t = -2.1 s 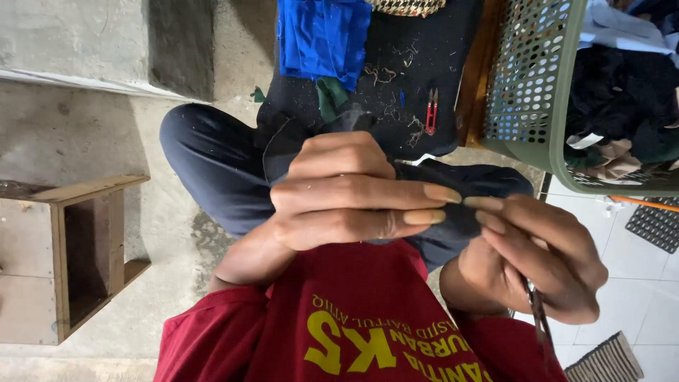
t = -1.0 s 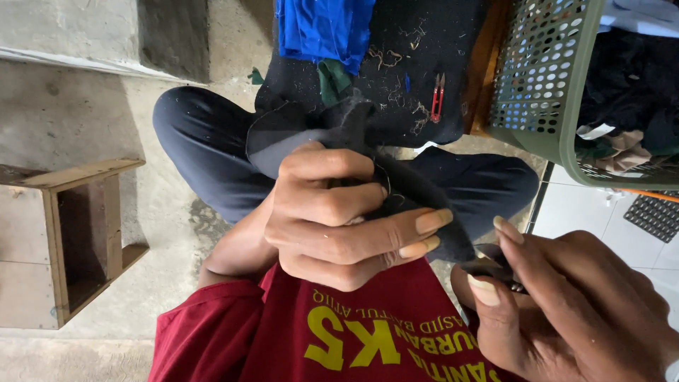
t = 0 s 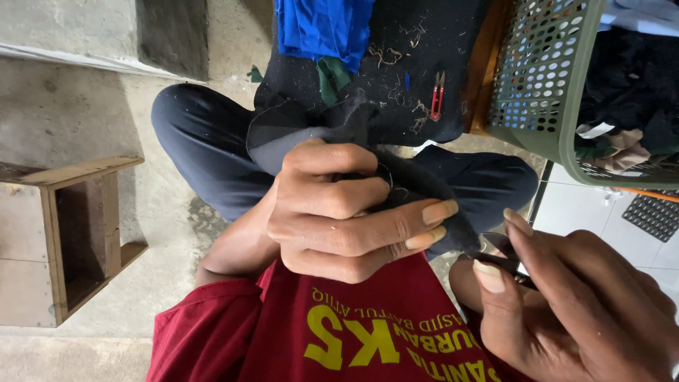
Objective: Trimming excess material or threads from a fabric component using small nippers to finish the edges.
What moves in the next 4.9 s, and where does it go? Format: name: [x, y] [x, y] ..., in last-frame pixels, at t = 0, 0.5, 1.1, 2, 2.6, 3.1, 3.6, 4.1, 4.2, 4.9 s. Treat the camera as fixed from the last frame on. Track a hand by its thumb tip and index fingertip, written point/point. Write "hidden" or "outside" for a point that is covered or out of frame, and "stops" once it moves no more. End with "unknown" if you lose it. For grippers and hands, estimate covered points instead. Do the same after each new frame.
dark grey fabric piece: [397, 180] [400, 180] [403, 179] [406, 176] [414, 174] [457, 205] [386, 253] [381, 251] [381, 254] [361, 244]
dark metal thread nippers: [507, 265] [510, 266] [513, 264] [547, 249] [577, 248] [527, 237] [574, 226] [548, 202] [513, 205] [588, 203]
left hand: [430, 230]/[411, 236] [431, 222]/[416, 232] [434, 222]/[421, 230] [443, 212]/[427, 229] [453, 208]/[426, 221] [439, 202]/[463, 188] [444, 212]/[456, 203] [431, 214]/[445, 197] [432, 216]/[445, 200] [410, 180]/[426, 184]
right hand: [500, 255]/[513, 224] [503, 257]/[515, 222] [498, 251]/[512, 215] [525, 269]/[541, 204] [531, 208]/[528, 210] [465, 202]/[490, 188] [515, 219]/[504, 201] [506, 191]/[502, 176] [456, 212]/[486, 162] [569, 149]/[530, 166]

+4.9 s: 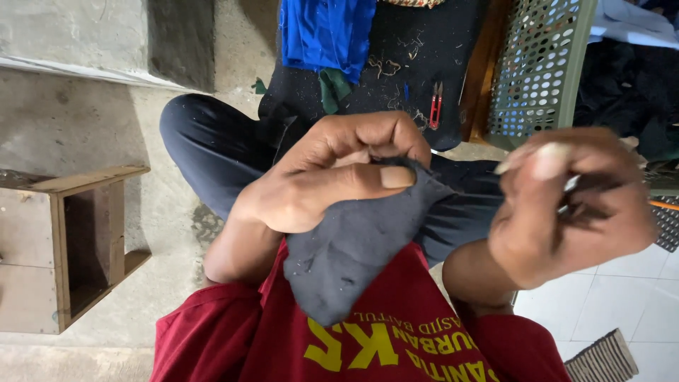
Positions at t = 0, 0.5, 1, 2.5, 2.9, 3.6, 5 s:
dark grey fabric piece: [359, 236] [361, 230] [361, 243] [378, 238] [388, 237] [387, 231] [380, 229]
dark metal thread nippers: [573, 197] [525, 220] [524, 214] [551, 215] [510, 200] [583, 195] [507, 202]
left hand: [403, 175]/[419, 180] [410, 176]/[427, 170] [431, 196]/[446, 188] [422, 180]/[432, 183] [427, 186]/[440, 191] [423, 179]/[407, 202] [413, 184]/[421, 187]
right hand: [553, 146]/[520, 165] [475, 199]/[478, 188] [482, 189]/[491, 186] [511, 164]/[501, 175] [457, 190]/[475, 162] [552, 140]/[522, 173] [473, 159]/[474, 159]

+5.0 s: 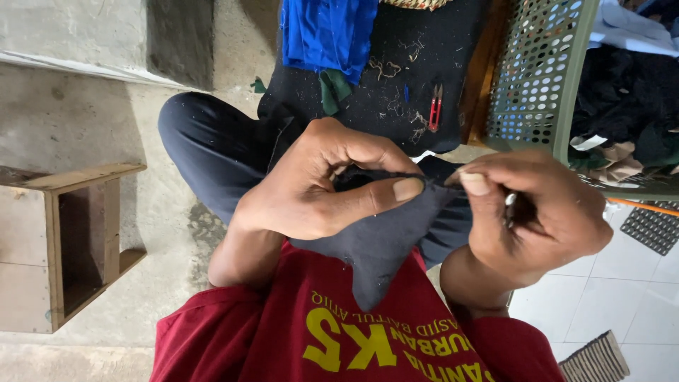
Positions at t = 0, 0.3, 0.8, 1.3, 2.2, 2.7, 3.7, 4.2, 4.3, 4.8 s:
dark grey fabric piece: [384, 233] [385, 234] [390, 235] [397, 240] [395, 237] [392, 236] [380, 230] [384, 228] [387, 228] [403, 217]
dark metal thread nippers: [511, 208] [566, 185] [519, 241] [510, 234] [563, 214] [467, 249] [467, 237] [560, 185] [555, 186] [533, 178]
left hand: [418, 189]/[426, 192] [421, 188]/[430, 190] [424, 188]/[437, 187] [426, 196]/[444, 185] [421, 190]/[434, 187] [425, 194]/[442, 201] [420, 166]/[371, 204] [421, 164]/[358, 194] [424, 170]/[396, 201] [406, 188]/[411, 178]
right hand: [477, 165]/[478, 164] [533, 153]/[515, 156] [464, 225]/[487, 200] [452, 196]/[474, 183] [530, 170]/[511, 193] [430, 184]/[452, 185] [423, 187]/[443, 187] [560, 141]/[538, 154] [543, 163]/[507, 134] [489, 150]/[492, 166]

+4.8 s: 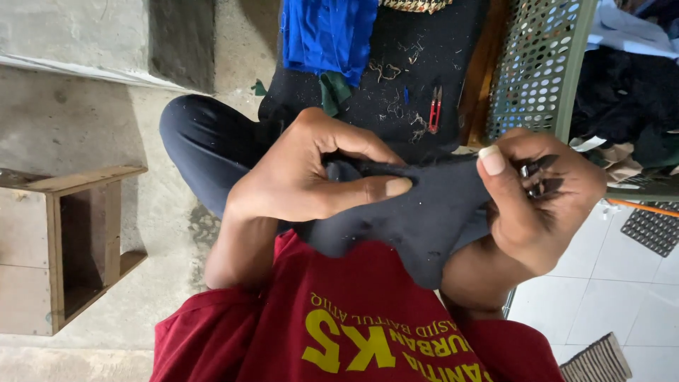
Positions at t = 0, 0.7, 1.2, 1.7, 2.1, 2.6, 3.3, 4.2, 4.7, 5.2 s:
dark grey fabric piece: [403, 218] [386, 224] [385, 217] [385, 221] [377, 214] [379, 216] [379, 210] [333, 195] [380, 204] [376, 189]
dark metal thread nippers: [533, 178] [487, 195] [570, 173] [487, 188] [556, 158] [482, 177] [478, 188] [578, 113] [493, 165] [480, 187]
left hand: [406, 189]/[412, 179] [429, 191]/[436, 181] [426, 178]/[432, 176] [430, 184]/[439, 176] [421, 175]/[424, 169] [427, 179]/[429, 178] [410, 183]/[416, 178] [378, 160]/[370, 162] [417, 179]/[414, 170] [410, 151]/[402, 165]
right hand: [488, 151]/[492, 167] [433, 184]/[445, 157] [545, 121]/[527, 143] [437, 165]/[439, 171] [521, 124]/[501, 127] [437, 185]/[450, 121] [427, 166]/[436, 163] [535, 92]/[578, 98] [443, 161]/[453, 168] [422, 187]/[436, 149]

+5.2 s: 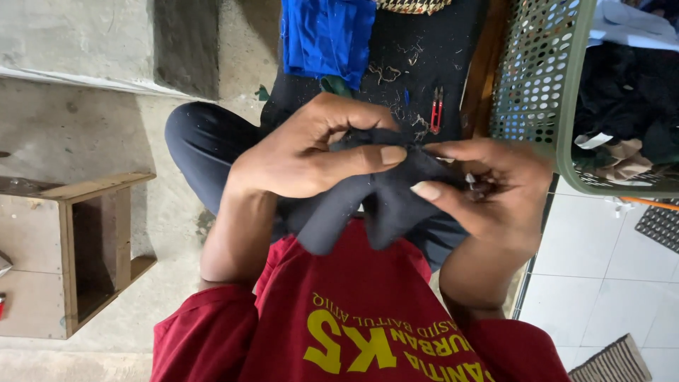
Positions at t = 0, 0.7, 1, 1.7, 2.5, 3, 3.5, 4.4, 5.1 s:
dark grey fabric piece: [371, 191] [388, 174] [387, 180] [389, 191] [390, 191] [392, 193] [396, 192] [381, 185] [384, 188]
dark metal thread nippers: [476, 187] [478, 182] [478, 194] [566, 171] [482, 200] [499, 203] [501, 189] [490, 200] [473, 213]
left hand: [402, 152]/[395, 167] [424, 193]/[393, 178] [428, 202]/[394, 187] [419, 214]/[382, 194] [427, 210]/[403, 192] [428, 219]/[403, 194] [433, 221]/[406, 196] [397, 198]/[364, 179] [427, 212]/[409, 184]
right hand: [419, 188]/[432, 150] [451, 159]/[448, 144] [409, 172]/[435, 164] [516, 127]/[503, 148] [427, 170]/[438, 174] [472, 160]/[477, 169] [451, 198]/[476, 165] [458, 204]/[454, 183] [425, 168]/[434, 174]

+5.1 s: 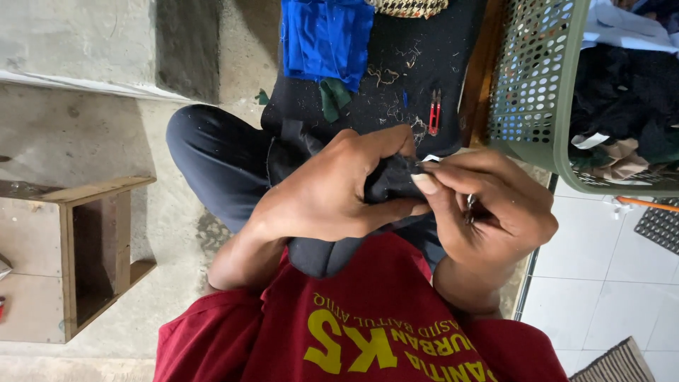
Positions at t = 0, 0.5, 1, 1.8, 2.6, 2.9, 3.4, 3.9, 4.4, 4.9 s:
dark grey fabric piece: [384, 186] [387, 193] [387, 189] [392, 198] [388, 200] [388, 204] [389, 206] [383, 197] [388, 208] [388, 209]
dark metal thread nippers: [471, 209] [542, 178] [535, 157] [480, 195] [441, 208] [439, 212] [439, 216] [499, 210] [473, 236] [481, 241]
left hand: [426, 209]/[408, 182] [414, 219]/[391, 188] [419, 214]/[397, 181] [423, 233]/[409, 193] [420, 230]/[397, 197] [418, 233]/[403, 205] [420, 235]/[413, 198] [423, 222]/[401, 191] [418, 228]/[407, 200] [422, 227]/[408, 204]
right hand: [424, 166]/[433, 172] [493, 145]/[481, 151] [509, 142]/[524, 110] [438, 171]/[441, 190] [447, 216]/[429, 187] [447, 220]/[427, 200] [449, 220]/[439, 209] [509, 218]/[491, 189] [445, 229]/[448, 201] [446, 219]/[446, 201]

